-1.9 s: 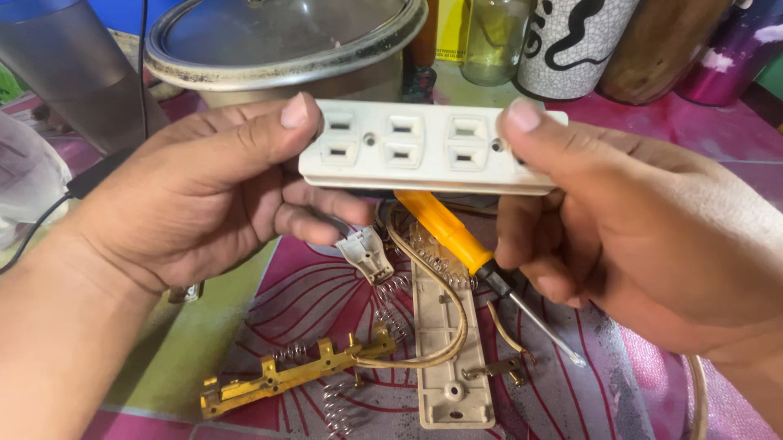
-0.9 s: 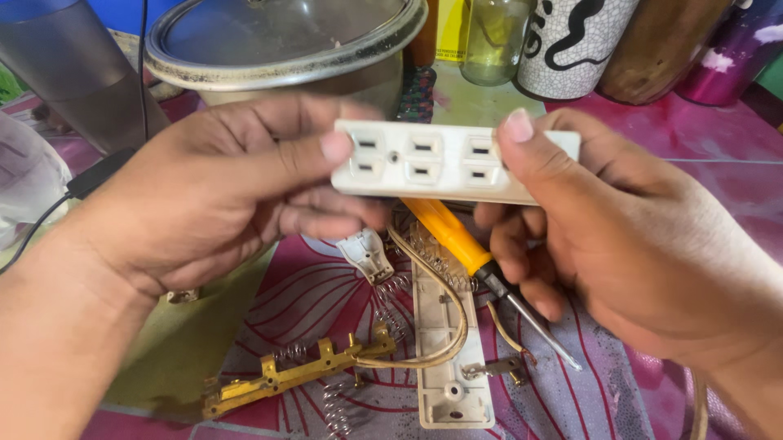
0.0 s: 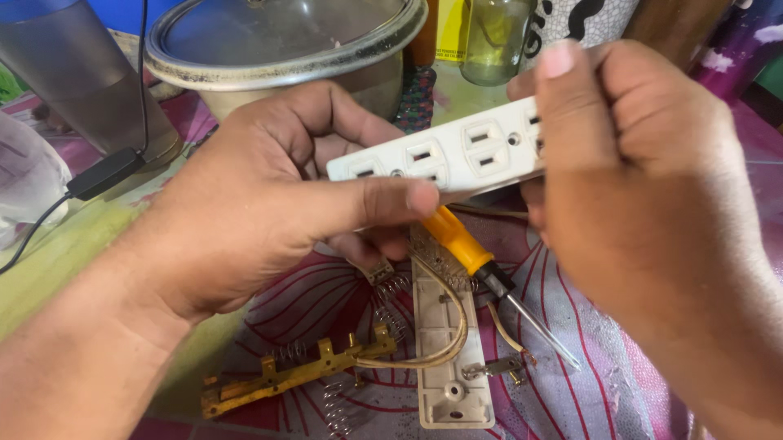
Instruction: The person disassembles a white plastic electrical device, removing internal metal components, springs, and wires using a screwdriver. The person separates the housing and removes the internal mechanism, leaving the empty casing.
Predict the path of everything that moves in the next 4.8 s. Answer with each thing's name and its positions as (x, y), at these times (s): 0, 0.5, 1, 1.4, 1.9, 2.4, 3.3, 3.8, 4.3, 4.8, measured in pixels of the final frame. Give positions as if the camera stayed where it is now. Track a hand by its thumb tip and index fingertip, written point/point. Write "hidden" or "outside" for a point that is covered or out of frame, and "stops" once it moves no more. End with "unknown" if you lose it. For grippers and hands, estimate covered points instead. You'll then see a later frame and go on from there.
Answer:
white power strip housing: (447, 159) (409, 172) (423, 146) (409, 136) (418, 180) (354, 201) (346, 187) (338, 173) (333, 165) (332, 162)
brass contact strip: (300, 368) (300, 368) (300, 368) (300, 368) (300, 368) (300, 368) (300, 368) (300, 368) (333, 325) (335, 309)
brass contact strip: (288, 385) (288, 385) (288, 385) (288, 385) (288, 385) (288, 385) (288, 385) (288, 385) (315, 365) (333, 360)
yellow-handled screwdriver: (477, 259) (480, 278) (497, 278) stops
beige electrical cord: (461, 312) (461, 312) (461, 312) (461, 312) (461, 312) (461, 312) (461, 312) (461, 312) (418, 344) (491, 290)
left hand: (415, 193)/(394, 155) (395, 115)/(369, 172) (384, 146)/(385, 86) (375, 128)/(355, 61) (383, 141)/(398, 102) (340, 114)/(398, 119) (316, 146)/(357, 135) (299, 126)/(336, 124) (291, 122)/(334, 114) (290, 115)/(332, 109)
right hand: (542, 67)/(523, 114) (493, 105)/(436, 158) (512, 125)/(479, 138) (460, 194)/(451, 188) (461, 196)/(461, 217) (457, 192)/(426, 169) (423, 228)/(445, 203) (362, 405)/(354, 326) (397, 308)/(395, 304) (390, 333)/(389, 305)

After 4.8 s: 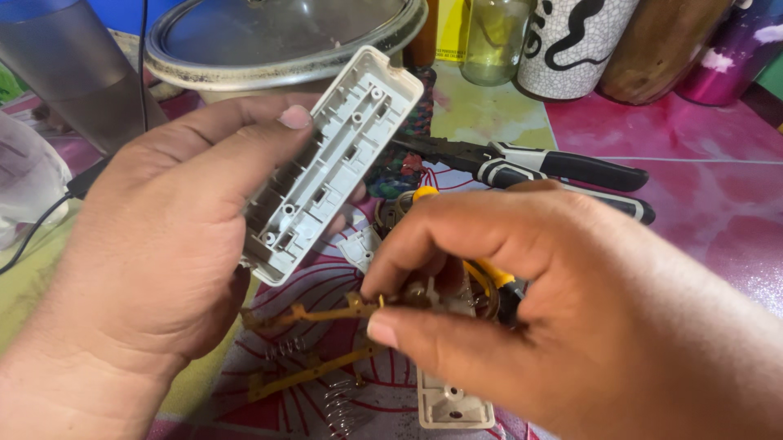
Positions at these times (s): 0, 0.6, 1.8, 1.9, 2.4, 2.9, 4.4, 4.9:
white power strip housing: (330, 165) (327, 168) (347, 181) (351, 184) (360, 190) (355, 202) (379, 194) (387, 152)
brass contact strip: (333, 313) (372, 257) (369, 200) (375, 195) (374, 177) (364, 185) (373, 182) (385, 138)
brass contact strip: (330, 364) (384, 342) (389, 309) (393, 296) (401, 277) (404, 275) stops
beige electrical cord: (489, 293) (496, 302) (480, 272) (485, 258) (491, 235) (481, 242) (473, 245) (495, 244)
left hand: (288, 118)/(330, 112) (280, 121)/(321, 120) (303, 131)/(349, 135) (307, 134)/(353, 133) (310, 132)/(358, 133) (281, 96)/(362, 143) (266, 74)/(374, 127) (291, 135)/(320, 88)
right hand: (387, 338)/(386, 308) (455, 223)/(441, 210) (465, 205)/(449, 152) (475, 190)/(459, 136) (474, 161)/(466, 116) (456, 171)/(450, 143) (446, 166)/(514, 74) (477, 163)/(495, 96)

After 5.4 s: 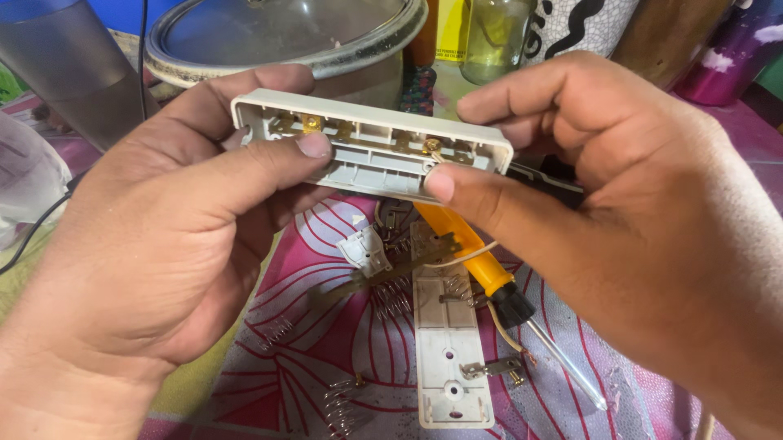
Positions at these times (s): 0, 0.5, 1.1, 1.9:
brass contact strip: (371, 141) (371, 144) (382, 127) (374, 148)
left hand: (300, 144)/(319, 86) (296, 148)/(307, 79) (235, 95)/(280, 76) (305, 136)/(295, 77)
right hand: (449, 183)/(460, 130) (448, 185)/(471, 92) (466, 151)/(479, 101) (457, 174)/(480, 86)

